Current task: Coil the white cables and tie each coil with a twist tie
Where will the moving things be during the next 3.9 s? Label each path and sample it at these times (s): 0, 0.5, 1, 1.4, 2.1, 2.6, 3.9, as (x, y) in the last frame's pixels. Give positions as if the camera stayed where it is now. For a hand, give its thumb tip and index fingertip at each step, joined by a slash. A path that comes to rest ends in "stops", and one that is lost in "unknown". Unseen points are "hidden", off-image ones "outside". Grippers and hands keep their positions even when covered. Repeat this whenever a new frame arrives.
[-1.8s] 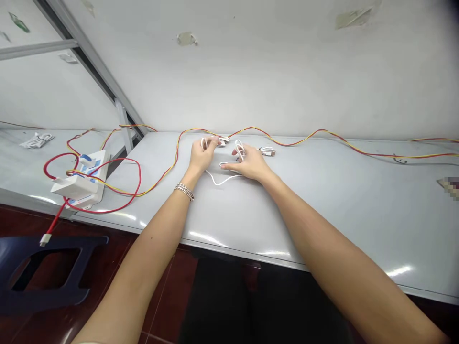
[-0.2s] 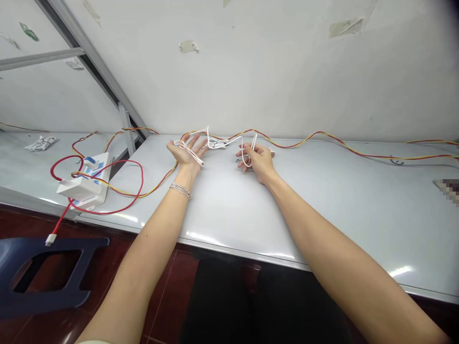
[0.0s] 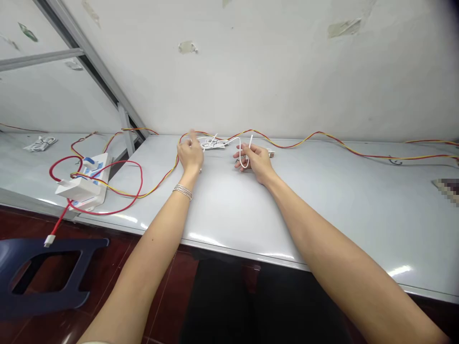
white cable: (224, 146) (229, 153) (216, 148) (217, 148) (230, 154) stops
left hand: (195, 132)/(197, 144) (232, 147)/(231, 156) (213, 138)/(215, 142) (222, 141)/(222, 142) (238, 153)/(234, 160) (236, 151)/(235, 159) (241, 159)/(239, 167)
right hand: (238, 141)/(238, 149) (233, 149)/(235, 162) (234, 145)/(234, 154) (235, 148)/(240, 154) (231, 151)/(237, 156) (225, 157)/(237, 156) (233, 159)/(227, 149)

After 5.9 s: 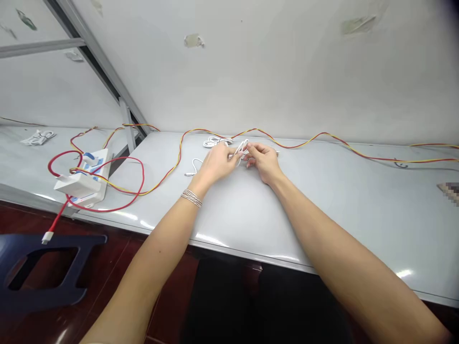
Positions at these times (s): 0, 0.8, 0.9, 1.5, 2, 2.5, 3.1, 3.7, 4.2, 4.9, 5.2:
white cable: (240, 151) (233, 151) (231, 150) (224, 150) (235, 152) (237, 150) (238, 152) (224, 141) (225, 143) (234, 144) (236, 146)
right hand: (245, 143)/(244, 150) (238, 152)/(235, 149) (238, 153)/(236, 149) (232, 152)/(235, 153) (235, 153)/(240, 151) (239, 148)/(248, 149) (236, 149)/(252, 153) (227, 164)/(226, 163) (234, 154)/(236, 155) (241, 152)/(244, 143) (238, 155)/(238, 150)

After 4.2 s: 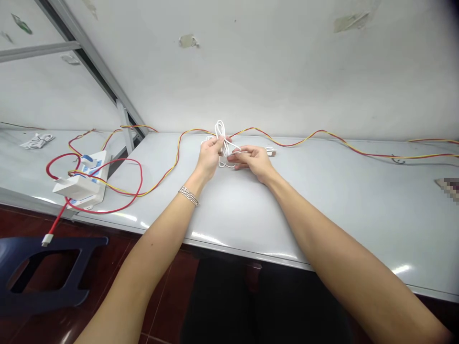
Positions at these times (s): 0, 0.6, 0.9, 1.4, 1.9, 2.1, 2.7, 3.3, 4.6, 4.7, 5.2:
white cable: (222, 142) (231, 144) (232, 145) (238, 152) (235, 148) (232, 147) (230, 143) (229, 141) (226, 139) (222, 139) (229, 147)
left hand: (224, 134)/(230, 143) (226, 143)/(230, 151) (234, 142)/(236, 151) (242, 154)/(239, 164) (237, 152)/(236, 159) (235, 151)/(234, 158) (239, 142)/(237, 143) (237, 140)/(236, 142) (232, 138)/(233, 143) (229, 137)/(228, 142) (235, 146)/(234, 151)
right hand: (231, 154)/(233, 154) (238, 151)/(241, 143) (235, 154)/(235, 150) (233, 159)/(236, 161) (230, 156)/(242, 157) (246, 136)/(246, 145) (231, 145)/(240, 154) (228, 153)/(235, 163) (224, 169)/(218, 166) (224, 165)/(217, 166) (223, 154)/(236, 159)

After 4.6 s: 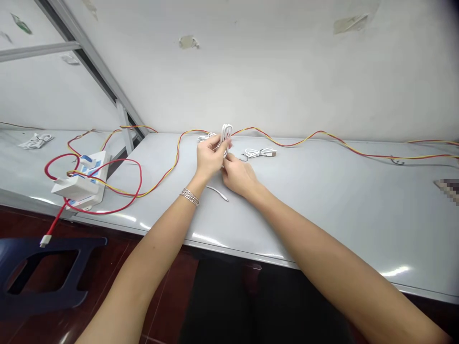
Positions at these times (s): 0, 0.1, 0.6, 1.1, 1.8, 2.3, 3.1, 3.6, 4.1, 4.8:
white cable: (226, 140) (222, 140) (228, 148) (221, 145) (229, 150) (207, 140) (216, 143) (227, 148) (230, 154) (229, 148)
black twist tie: (244, 157) (244, 157) (244, 157) (244, 157) (244, 157) (244, 157) (235, 147) (233, 149) (231, 148) (229, 149)
left hand: (232, 139)/(233, 143) (228, 137)/(228, 143) (234, 147)/(234, 152) (223, 140)/(227, 142) (234, 146)/(233, 155) (212, 139)/(217, 139) (219, 143)/(221, 151) (232, 154)/(229, 157) (234, 147)/(231, 160) (229, 141)/(226, 145)
right hand: (224, 169)/(218, 167) (224, 165)/(217, 166) (222, 155)/(236, 159) (222, 157)/(234, 155) (224, 157)/(225, 168) (246, 146)/(245, 148) (242, 150)/(239, 150) (235, 151)/(232, 149) (237, 149)/(232, 149) (232, 151)/(234, 154)

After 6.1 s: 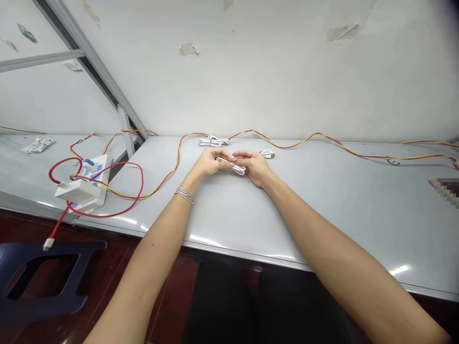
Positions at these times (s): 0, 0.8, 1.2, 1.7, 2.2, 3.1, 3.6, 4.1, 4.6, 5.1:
white cable: (232, 166) (231, 162) (229, 161) (229, 157) (228, 157) (228, 152) (230, 156) (226, 157) (230, 154) (232, 157)
black twist tie: (232, 164) (231, 159) (230, 158) (227, 156) (227, 157) (227, 153) (229, 154) (228, 156) (229, 154) (232, 153)
left hand: (236, 166)/(231, 162) (232, 164)/(233, 162) (233, 159)/(230, 159) (228, 153)/(226, 151) (228, 154)/(226, 154) (227, 151)/(224, 150) (230, 148)/(227, 153) (228, 150)/(227, 150) (228, 150)/(228, 150) (232, 151)/(229, 153)
right hand: (233, 161)/(234, 156) (234, 159)/(230, 154) (231, 156)/(229, 151) (231, 162)/(226, 154) (227, 160)/(230, 160) (228, 151)/(232, 166) (228, 157)/(231, 138) (228, 161)/(227, 150) (228, 157)/(226, 154) (230, 150)/(233, 151)

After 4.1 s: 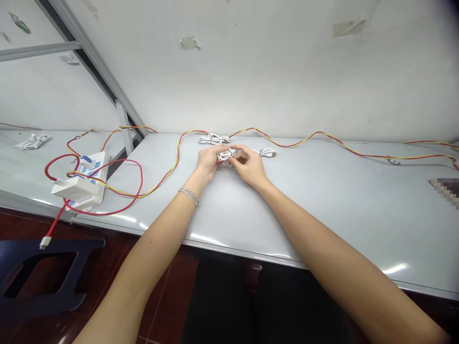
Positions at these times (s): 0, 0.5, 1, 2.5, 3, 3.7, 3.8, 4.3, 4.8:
white cable: (227, 155) (231, 152) (234, 155) (237, 155) (240, 151) (226, 147) stops
white cable: (266, 152) (266, 152) (266, 152) (266, 152) (266, 152) (266, 152) (266, 152) (252, 150) (246, 149)
black twist tie: (229, 154) (230, 152) (233, 151) (237, 154) (239, 150) (226, 146) (222, 148) (222, 148) hidden
left hand: (229, 148)/(228, 148) (229, 148)/(229, 148) (233, 149)/(230, 151) (237, 157)/(232, 155) (238, 155)/(234, 151) (223, 152)/(220, 149) (217, 151)/(215, 146) (224, 153)/(222, 153) (230, 154)/(230, 148)
right hand: (229, 159)/(228, 148) (229, 155)/(227, 152) (231, 148)/(234, 149) (233, 154)/(243, 164) (238, 147)/(245, 158) (238, 152)/(237, 143) (243, 151)/(240, 141) (256, 157)/(259, 146) (238, 153)/(242, 142)

